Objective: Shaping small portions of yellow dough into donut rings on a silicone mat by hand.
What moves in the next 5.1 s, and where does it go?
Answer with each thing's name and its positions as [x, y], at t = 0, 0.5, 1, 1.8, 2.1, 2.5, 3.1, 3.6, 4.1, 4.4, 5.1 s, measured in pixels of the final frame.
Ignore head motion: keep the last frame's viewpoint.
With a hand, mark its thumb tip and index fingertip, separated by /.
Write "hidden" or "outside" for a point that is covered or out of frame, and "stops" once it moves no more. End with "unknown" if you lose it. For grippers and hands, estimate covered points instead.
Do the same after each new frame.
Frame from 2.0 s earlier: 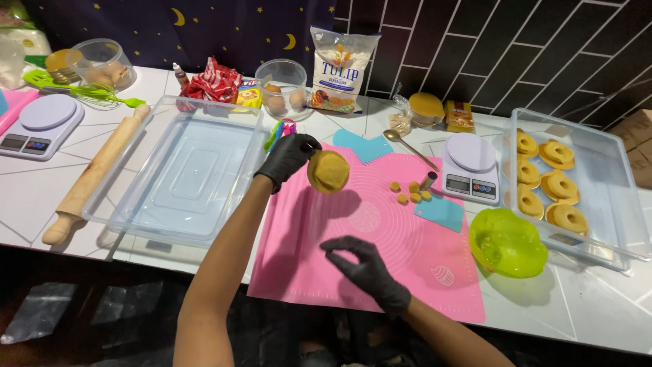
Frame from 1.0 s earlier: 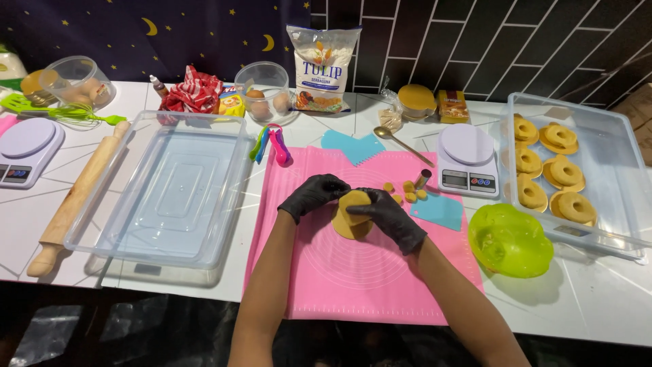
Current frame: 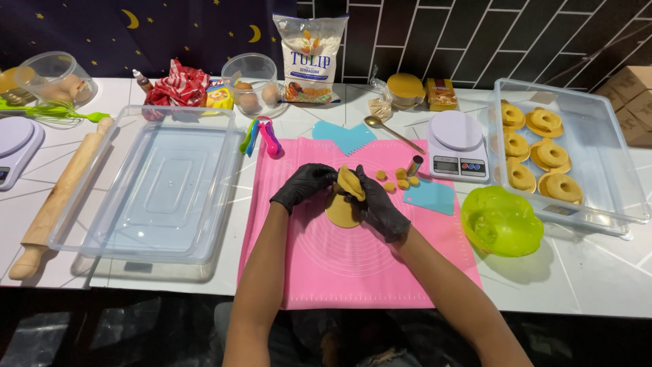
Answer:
yellow dough portion: [350, 183] [349, 195] [349, 190] [345, 190] [339, 185] [342, 192] [334, 191] [329, 190] [323, 174] [332, 188] [340, 177]
left hand: [340, 180]/[340, 177] [338, 178]/[339, 177] [340, 178]/[341, 180] [338, 178]/[337, 175] [336, 178]/[337, 175] [338, 179]/[337, 175] [320, 156]/[338, 154] [322, 155]/[338, 176] [308, 150]/[330, 148] [316, 159]/[342, 176] [327, 151]/[347, 152]
right hand: [354, 165]/[345, 174] [339, 170]/[337, 178] [343, 179]/[341, 178] [337, 174]/[343, 196] [338, 177]/[336, 185] [341, 164]/[334, 168] [322, 176]/[317, 158] [351, 164]/[350, 158] [361, 160]/[368, 145] [360, 161]/[363, 150] [361, 159]/[356, 150]

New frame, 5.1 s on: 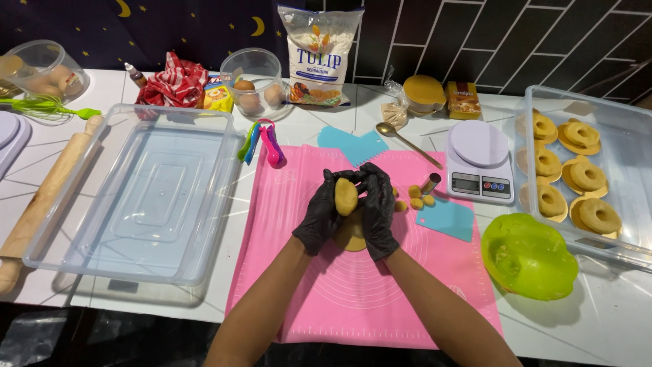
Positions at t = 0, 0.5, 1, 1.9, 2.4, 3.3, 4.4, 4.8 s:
yellow dough portion: [345, 197] [339, 208] [346, 201] [341, 203] [334, 208] [337, 206] [334, 209] [331, 204]
left hand: [331, 168]/[354, 168] [330, 174]/[351, 199] [333, 176]/[358, 180] [334, 170]/[355, 177] [321, 169]/[347, 196] [334, 168]/[351, 189] [336, 168]/[351, 175] [310, 168]/[345, 183]

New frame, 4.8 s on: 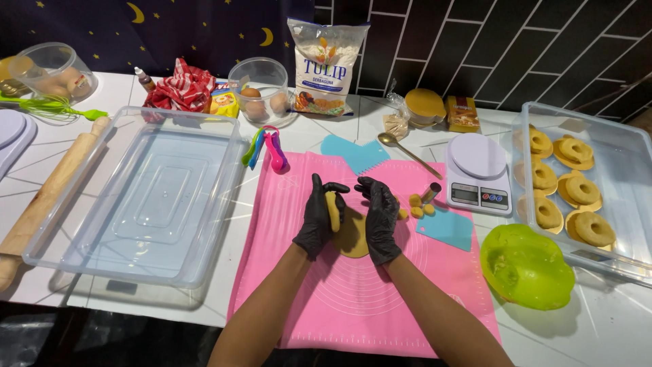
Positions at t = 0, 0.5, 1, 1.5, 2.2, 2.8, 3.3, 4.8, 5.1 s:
yellow dough portion: [333, 211] [339, 217] [342, 209] [337, 211] [339, 210] [339, 206] [342, 197] [362, 195] [362, 200]
left hand: [313, 175]/[347, 190] [339, 176]/[353, 206] [333, 178]/[356, 189] [328, 174]/[349, 199] [329, 175]/[348, 202] [331, 173]/[342, 193] [332, 174]/[337, 189] [356, 189]/[356, 184] [364, 191]/[361, 187]
right hand: [375, 183]/[365, 174] [370, 183]/[362, 176] [370, 181]/[360, 175] [369, 182]/[360, 173] [366, 183]/[356, 175] [347, 194]/[348, 172] [340, 197]/[347, 174] [344, 201]/[358, 172] [339, 204]/[350, 182]

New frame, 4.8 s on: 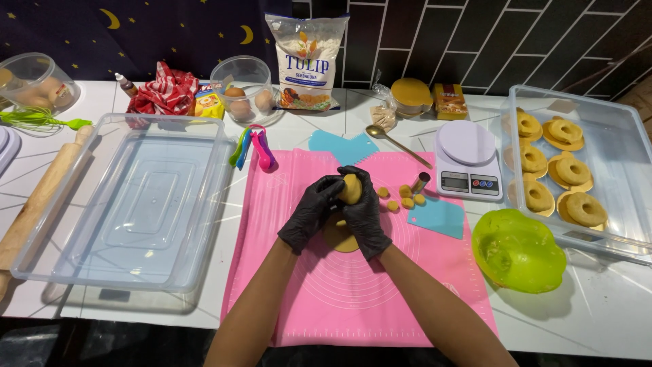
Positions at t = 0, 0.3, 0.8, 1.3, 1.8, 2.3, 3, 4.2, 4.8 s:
yellow dough portion: [350, 189] [351, 193] [352, 192] [351, 191] [333, 187] [324, 200] [336, 205] [344, 204] [349, 198]
left hand: [345, 183]/[344, 177] [352, 184]/[350, 181] [353, 195]/[348, 178] [345, 190]/[344, 173] [325, 168]/[333, 160] [319, 167]/[338, 168] [301, 166]/[327, 168] [291, 163]/[318, 164] [293, 164]/[320, 166]
right hand: [333, 195]/[345, 165] [329, 198]/[339, 176] [328, 188]/[337, 178] [342, 192]/[350, 169] [321, 201]/[332, 170] [310, 207]/[318, 185] [299, 216]/[312, 188] [323, 208]/[335, 207] [330, 196]/[328, 183]

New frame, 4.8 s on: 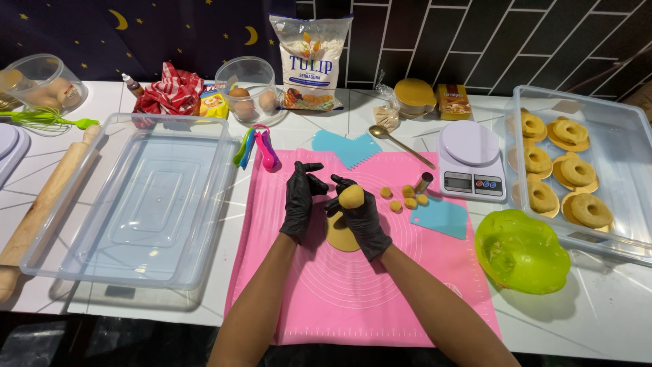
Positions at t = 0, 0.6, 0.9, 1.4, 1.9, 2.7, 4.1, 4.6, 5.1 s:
yellow dough portion: [351, 197] [353, 196] [353, 193] [335, 180] [325, 185] [316, 182] [335, 186] [340, 184] [344, 185]
left hand: [297, 163]/[323, 165] [303, 164]/[325, 166] [350, 193]/[346, 170] [343, 178]/[338, 166] [315, 164]/[335, 162] [301, 167]/[325, 161] [336, 172]/[336, 166] [351, 185]/[345, 174] [355, 187]/[346, 179]
right hand: [333, 195]/[331, 182] [336, 200]/[332, 202] [336, 193]/[339, 185] [340, 187]/[346, 178] [338, 190]/[342, 178] [339, 194]/[337, 176] [324, 200]/[339, 171] [335, 193]/[345, 170] [340, 191]/[345, 169]

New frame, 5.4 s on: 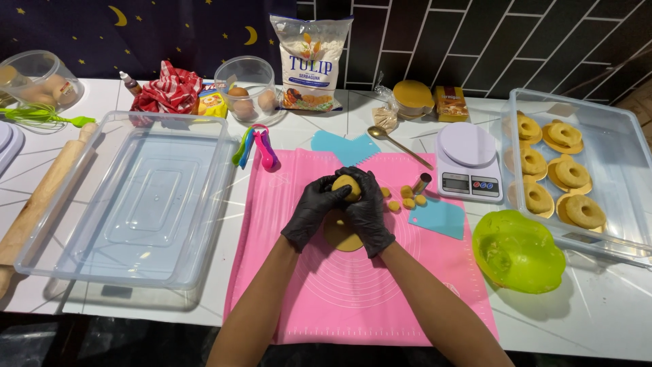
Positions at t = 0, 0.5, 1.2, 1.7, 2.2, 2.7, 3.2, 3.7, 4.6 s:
right hand: [336, 191]/[342, 170] [336, 195]/[344, 168] [332, 194]/[337, 170] [331, 194]/[342, 174] [329, 200]/[334, 176] [328, 197]/[339, 171] [328, 197]/[339, 176] [327, 202]/[342, 162] [331, 197]/[339, 173]

